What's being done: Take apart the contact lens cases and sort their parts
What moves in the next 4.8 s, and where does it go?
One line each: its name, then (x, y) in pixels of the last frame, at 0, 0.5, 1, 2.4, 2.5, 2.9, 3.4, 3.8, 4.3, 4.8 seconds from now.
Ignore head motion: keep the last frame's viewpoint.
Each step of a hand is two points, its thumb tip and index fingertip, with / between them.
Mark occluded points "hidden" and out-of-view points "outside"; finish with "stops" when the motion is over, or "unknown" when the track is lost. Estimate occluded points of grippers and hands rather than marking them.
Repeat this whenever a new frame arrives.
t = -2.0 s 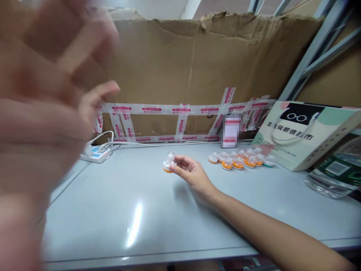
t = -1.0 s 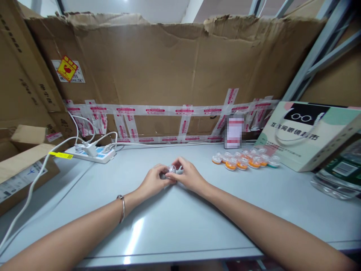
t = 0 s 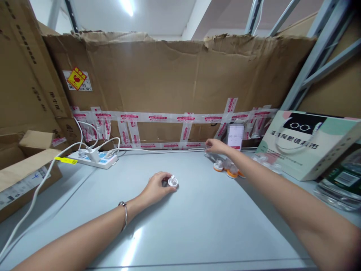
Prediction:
white lens holder stem: (173, 179) (174, 179) (176, 179) (186, 164) (187, 163) (184, 168) (176, 174) stops
small white lens basket: hidden hidden hidden (187, 161) (187, 161) (184, 166) (176, 174) stops
round white tray: (173, 182) (173, 182) (174, 183) (176, 191) (174, 196) stops
left hand: (176, 189)/(174, 180) (175, 188)/(175, 179) (177, 189)/(178, 181) (178, 200)/(180, 190) (174, 205)/(179, 194) (176, 180)/(179, 170) (175, 176)/(180, 172) (173, 176)/(180, 173) (172, 176)/(177, 177) (172, 177)/(176, 177)
right hand: (204, 147)/(204, 144) (206, 146)/(208, 139) (174, 183)/(174, 181) (186, 165)/(184, 158) (186, 165)/(184, 156) (186, 171)/(187, 170) (179, 171)/(176, 173) (177, 173)/(173, 174) (174, 175)/(171, 175) (174, 174)/(172, 174)

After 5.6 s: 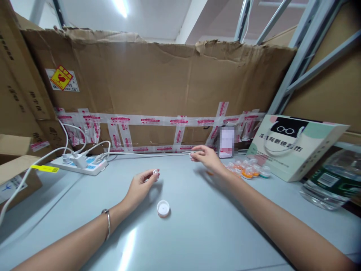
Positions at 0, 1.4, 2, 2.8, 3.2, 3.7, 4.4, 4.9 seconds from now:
white lens holder stem: (156, 172) (161, 176) (165, 179) (168, 182) (169, 180) (168, 180) (164, 178) (162, 178)
small white lens basket: (192, 155) (180, 168) stops
small white lens basket: (155, 172) (164, 176) (166, 180) (166, 180) (167, 180) (168, 181) (178, 165) (173, 171)
left hand: (160, 174)/(160, 172) (162, 181)/(165, 176) (162, 182)/(167, 181) (160, 182)/(166, 182) (161, 182)/(167, 182) (164, 183)/(165, 179) (161, 180)/(162, 176) (162, 183)/(163, 179)
right hand: (188, 156)/(188, 156) (163, 180)/(163, 178) (164, 180)/(160, 181) (165, 179)/(162, 182) (165, 179)/(164, 182) (166, 180)/(168, 181) (179, 165)/(178, 166) (171, 171)/(171, 170)

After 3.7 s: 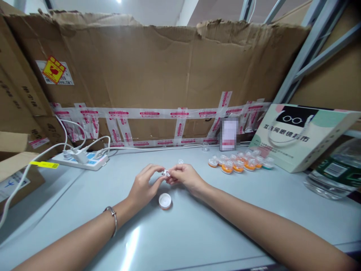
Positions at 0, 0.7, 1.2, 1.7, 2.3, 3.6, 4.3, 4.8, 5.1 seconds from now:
white lens holder stem: (165, 173) (161, 170) (162, 172) (191, 151) (207, 158) stops
small white lens basket: (168, 174) (178, 158) (173, 164) (186, 159) stops
left hand: (164, 176)/(165, 172) (161, 173)/(162, 169) (162, 176)/(163, 172) (162, 177)/(163, 170) (160, 176)/(162, 176) (161, 178)/(165, 179) (162, 179)/(164, 180) (166, 208)/(167, 194) (168, 213)/(164, 198)
right hand: (166, 173)/(168, 175) (179, 158)/(178, 159) (171, 164)/(172, 163) (191, 151)/(188, 153) (200, 154)/(198, 155) (197, 165)/(200, 163) (177, 169)/(176, 160) (177, 173)/(175, 168) (163, 214)/(165, 198)

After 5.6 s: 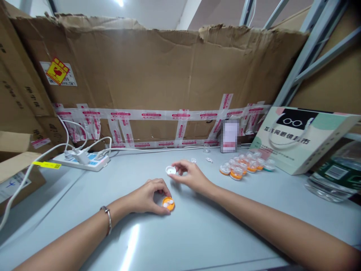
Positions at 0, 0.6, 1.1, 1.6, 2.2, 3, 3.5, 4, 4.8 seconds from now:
round white tray: (171, 170) (167, 166) (166, 162) stops
round orange case base: (168, 203) (167, 201) (168, 200) (172, 199) (174, 200) (173, 199) (175, 200) (171, 200) (173, 196)
small white gear: (165, 205) (165, 202) (165, 201) (170, 198) hidden hidden (137, 182) stops
small white gear: (171, 202) (171, 200) (171, 200) (174, 199) (175, 199) (175, 199) (148, 197) (122, 195) (137, 180)
left hand: (169, 214)/(170, 200) (167, 210)/(172, 199) (168, 212)/(172, 196) (170, 202)/(170, 200) (165, 199)/(166, 201) (153, 184)/(155, 185) (170, 195)/(172, 197) (119, 196)/(124, 196) (166, 193)/(166, 196)
right hand: (170, 177)/(170, 170) (167, 170)/(170, 161) (165, 165)/(168, 159) (169, 214)/(170, 198) (171, 212)/(174, 200) (170, 214)/(172, 199) (171, 213)/(175, 199) (169, 214)/(171, 199) (170, 209)/(171, 198)

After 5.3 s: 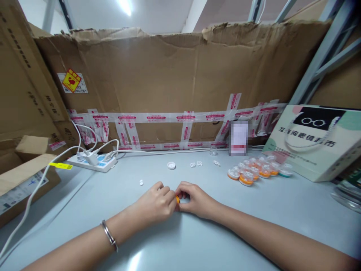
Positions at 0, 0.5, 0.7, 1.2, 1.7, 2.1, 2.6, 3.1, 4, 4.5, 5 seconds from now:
round orange case base: (177, 200) (176, 200) (175, 201) (173, 203) (173, 201) (174, 200) (148, 169) (148, 169) (148, 169) (145, 167) (145, 167)
small white bottom disc: hidden hidden hidden hidden hidden hidden (173, 203) (173, 200) (123, 165) (123, 166) (124, 168)
left hand: (174, 199)/(169, 205) (174, 200)/(169, 206) (172, 198)/(168, 204) (129, 177)/(128, 181) (115, 180)/(116, 184) (163, 205)/(168, 203) (147, 170)/(146, 172) (173, 202)/(177, 200) (131, 165)/(132, 163) (145, 174)/(149, 169) (124, 159)/(124, 161)
right hand: (176, 208)/(176, 202) (174, 209)/(175, 202) (172, 211)/(174, 203) (172, 213)/(173, 203) (173, 211)/(172, 199) (172, 210)/(171, 198) (179, 184)/(175, 174) (182, 180)/(177, 173) (186, 171)/(182, 168) (211, 146)/(207, 145) (246, 159)/(250, 161)

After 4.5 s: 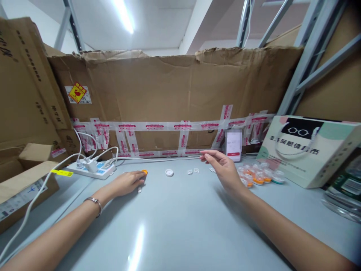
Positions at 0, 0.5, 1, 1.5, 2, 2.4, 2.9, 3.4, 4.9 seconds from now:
orange lens case with clear dome: (240, 185) (240, 185) (242, 185) (196, 201) (181, 206) (181, 209) (180, 208) stops
left hand: (144, 180)/(148, 176) (124, 165)/(125, 167) (126, 175)/(125, 176) (159, 190)/(160, 182) (181, 218)/(179, 213) (181, 219)/(180, 212) (181, 220)/(178, 212) stops
right hand: (204, 154)/(201, 153) (237, 166)/(241, 168) (243, 183)/(240, 180) (192, 198)/(197, 197) (178, 211)/(180, 208) (180, 215)/(174, 202) (181, 214)/(175, 196) (182, 215)/(173, 196) (181, 213)/(176, 205)

